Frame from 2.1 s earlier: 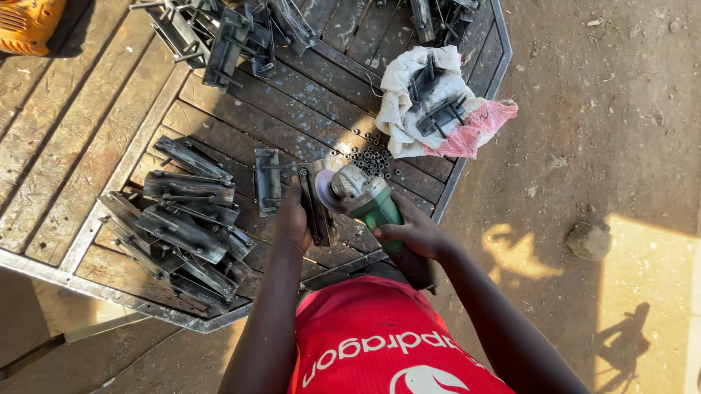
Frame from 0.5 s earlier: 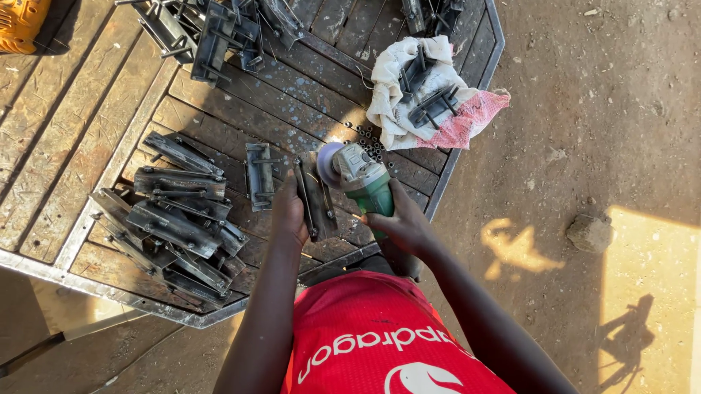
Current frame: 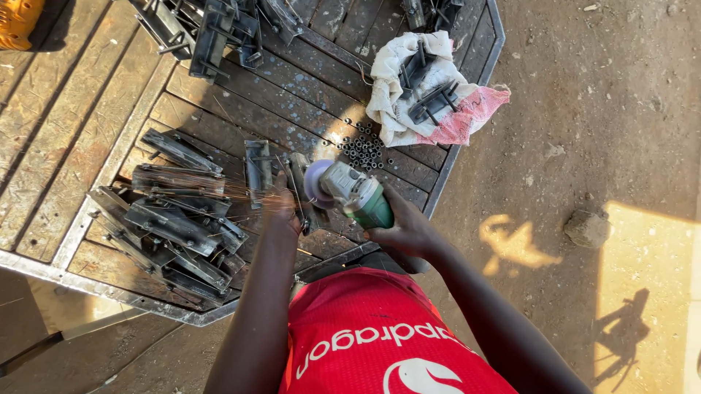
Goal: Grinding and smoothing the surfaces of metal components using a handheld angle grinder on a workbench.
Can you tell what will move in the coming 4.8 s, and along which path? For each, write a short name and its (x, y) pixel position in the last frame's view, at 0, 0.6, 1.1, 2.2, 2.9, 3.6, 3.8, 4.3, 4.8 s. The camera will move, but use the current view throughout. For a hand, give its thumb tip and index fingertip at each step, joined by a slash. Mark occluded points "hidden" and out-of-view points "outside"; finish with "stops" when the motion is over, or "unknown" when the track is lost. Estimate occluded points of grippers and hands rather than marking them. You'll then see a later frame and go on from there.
green angle grinder: (367, 204) (364, 206) (366, 204) (365, 198) (363, 202) (362, 203) (363, 202) (366, 219) (375, 226)
welded metal bracket with bolts: (303, 194) (302, 198) (309, 202) (293, 192) (279, 184) (289, 187) (284, 190) (272, 166) (268, 168)
left hand: (285, 172)/(301, 177) (281, 176)/(296, 176) (297, 176)/(307, 180) (266, 180)/(271, 184) (246, 168)/(253, 176) (262, 172)/(276, 171) (254, 173)/(269, 174) (237, 142)/(246, 134) (220, 153)/(240, 141)
right hand: (360, 230)/(369, 191) (365, 234)/(368, 197) (364, 233)/(369, 193) (358, 233)/(372, 195) (360, 233)/(372, 193) (354, 231)/(364, 187) (360, 230)/(366, 191) (359, 246)/(365, 201) (366, 257)/(368, 212)

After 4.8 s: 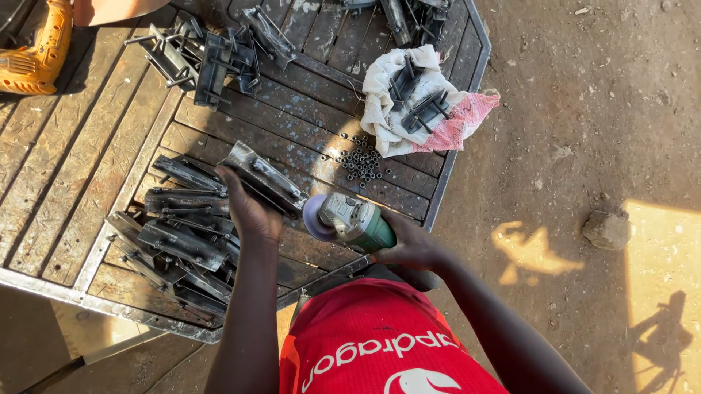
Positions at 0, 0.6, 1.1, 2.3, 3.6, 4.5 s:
green angle grinder: (369, 229) (382, 211) (373, 202) (395, 200) (363, 200) (362, 212)
welded metal bracket with bolts: (266, 181) (272, 196) (311, 231) (293, 217) (310, 197) (293, 189)
left hand: (219, 168)/(240, 157) (235, 174)/(257, 177) (296, 199)/(309, 211) (305, 207)/(297, 206) (273, 182)/(274, 177) (256, 179)/(260, 173)
right hand: (361, 259)/(363, 216) (375, 238)/(385, 208) (367, 232)/(379, 199) (379, 223)/(398, 203) (362, 229)/(376, 189) (364, 245)/(375, 204)

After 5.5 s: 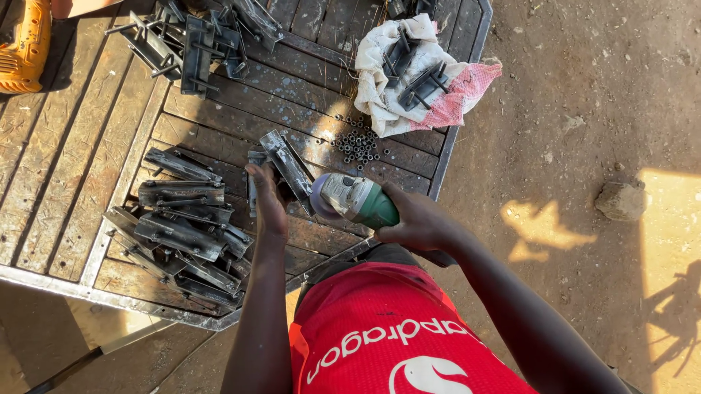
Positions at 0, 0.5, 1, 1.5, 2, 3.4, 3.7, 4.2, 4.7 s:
green angle grinder: (367, 205) (368, 205) (365, 210) (397, 201) (385, 195) (367, 207) (371, 207) (380, 198) (375, 207)
welded metal bracket with bolts: (289, 172) (288, 171) (281, 170) (257, 184) (279, 177) (258, 160) (252, 158) (244, 147) (270, 160)
left hand: (247, 168)/(258, 162) (243, 174)/(260, 169) (277, 169)/(270, 159) (217, 185)/(242, 163) (247, 154)/(259, 153) (214, 148)/(239, 133) (209, 148)/(234, 131) (179, 135)/(215, 124) (224, 149)/(244, 143)
right hand: (375, 236)/(380, 189) (373, 237)/(376, 185) (372, 245)/(374, 196) (394, 235)/(408, 202) (377, 227)/(392, 191) (371, 243)/(379, 202) (372, 241)/(377, 196) (376, 231)/(388, 194) (375, 232)/(371, 196)

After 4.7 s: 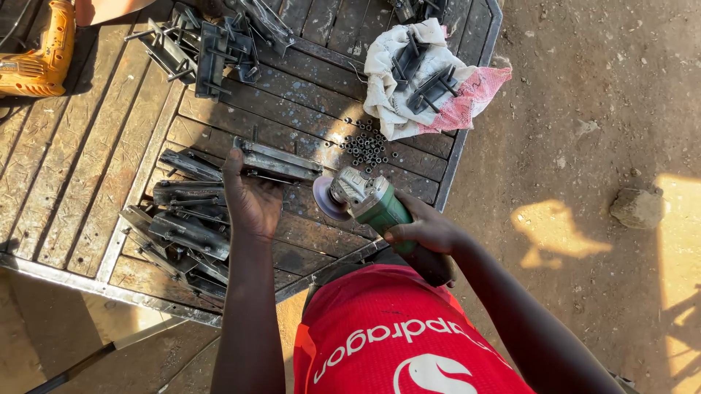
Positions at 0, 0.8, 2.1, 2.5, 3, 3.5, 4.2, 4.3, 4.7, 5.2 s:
green angle grinder: (381, 210) (381, 217) (393, 199) (397, 204) (376, 203) (369, 220) (365, 215) (367, 218) (367, 220) (375, 209)
welded metal bracket with bolts: (278, 163) (276, 151) (286, 174) (280, 181) (311, 202) (306, 206) (300, 204) (302, 206) (299, 206) (298, 197)
left hand: (234, 152)/(254, 146) (237, 150)/(250, 146) (237, 168)/(258, 159) (242, 158)/(270, 158) (292, 176)/(302, 181) (293, 180)/(298, 183) (290, 178)/(294, 176) (291, 171)/(292, 177) (283, 184)/(291, 185) (268, 172)/(284, 178)
right hand: (381, 234)/(377, 199) (381, 244)/(383, 205) (385, 225)/(395, 193) (391, 231)/(399, 198) (372, 235)/(379, 197) (367, 253)/(370, 212) (365, 251)/(367, 209) (365, 253)/(366, 210) (366, 253)/(365, 209) (367, 245)/(372, 203)

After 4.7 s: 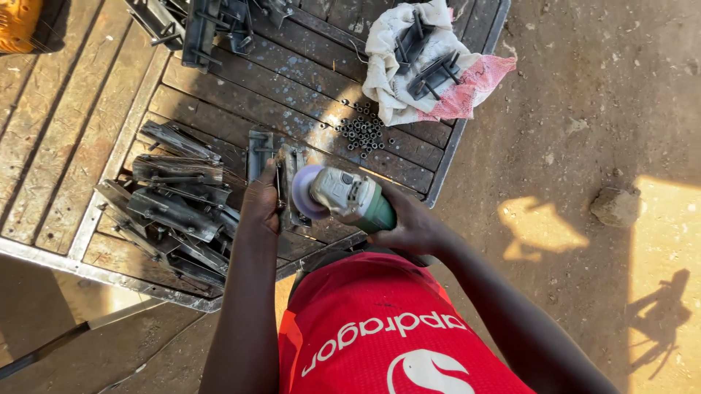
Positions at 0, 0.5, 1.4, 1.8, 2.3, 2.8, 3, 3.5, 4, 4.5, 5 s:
green angle grinder: (366, 206) (374, 195) (373, 188) (369, 179) (382, 182) (384, 181) (383, 181) (377, 194) (375, 180) (393, 178) (384, 190)
welded metal bracket with bolts: (292, 187) (292, 177) (296, 176) (297, 176) (303, 179) (309, 189) (310, 191) (309, 190) (308, 199) (313, 211) (323, 227)
left hand: (276, 163)/(285, 164) (262, 149)/(278, 157) (266, 141)/(289, 152) (264, 140)/(288, 148) (287, 135)/(287, 142) (290, 149)/(293, 149) (292, 153)/(297, 157) (284, 158)/(301, 168) (286, 168)/(303, 177) (312, 174)/(305, 181) (325, 197)/(326, 202)
right hand: (363, 240)/(363, 194) (364, 232)/(371, 189) (368, 222)/(367, 172) (369, 201)/(364, 163) (391, 198)/(369, 188) (391, 198)/(372, 189) (389, 201)/(371, 187) (381, 218)/(367, 191) (369, 202)/(370, 173) (382, 206)/(396, 166) (383, 218)/(390, 177)

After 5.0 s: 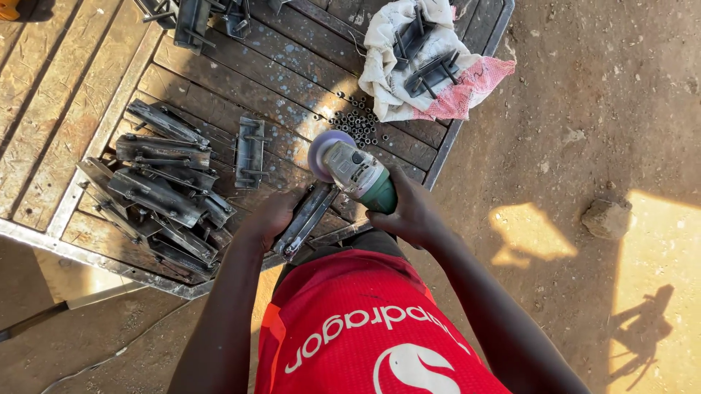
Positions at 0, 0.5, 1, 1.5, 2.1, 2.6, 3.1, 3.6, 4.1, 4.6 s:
green angle grinder: (370, 185) (385, 179) (373, 181) (375, 182) (361, 194) (356, 210) (356, 207) (357, 214) (361, 211) (363, 201)
welded metal bracket with bolts: (306, 219) (302, 211) (298, 213) (291, 204) (290, 181) (288, 176) (285, 172) (263, 146) (267, 134) (257, 134)
left hand: (309, 189)/(312, 195) (296, 178)/(303, 182) (298, 181)/(309, 193) (285, 176)/(301, 186) (279, 156)/(296, 161) (283, 153)/(304, 162) (280, 147)/(298, 158) (235, 128)/(255, 125) (231, 121)/(237, 114) (231, 114)/(243, 104)
right hand: (367, 214)/(377, 173) (380, 207)/(392, 172) (371, 209)/(379, 165) (371, 211)/(383, 173) (364, 231)/(371, 187) (356, 244)/(359, 194) (357, 242)/(361, 197) (361, 247)/(361, 206) (363, 244)/(355, 205) (364, 230)/(366, 194)

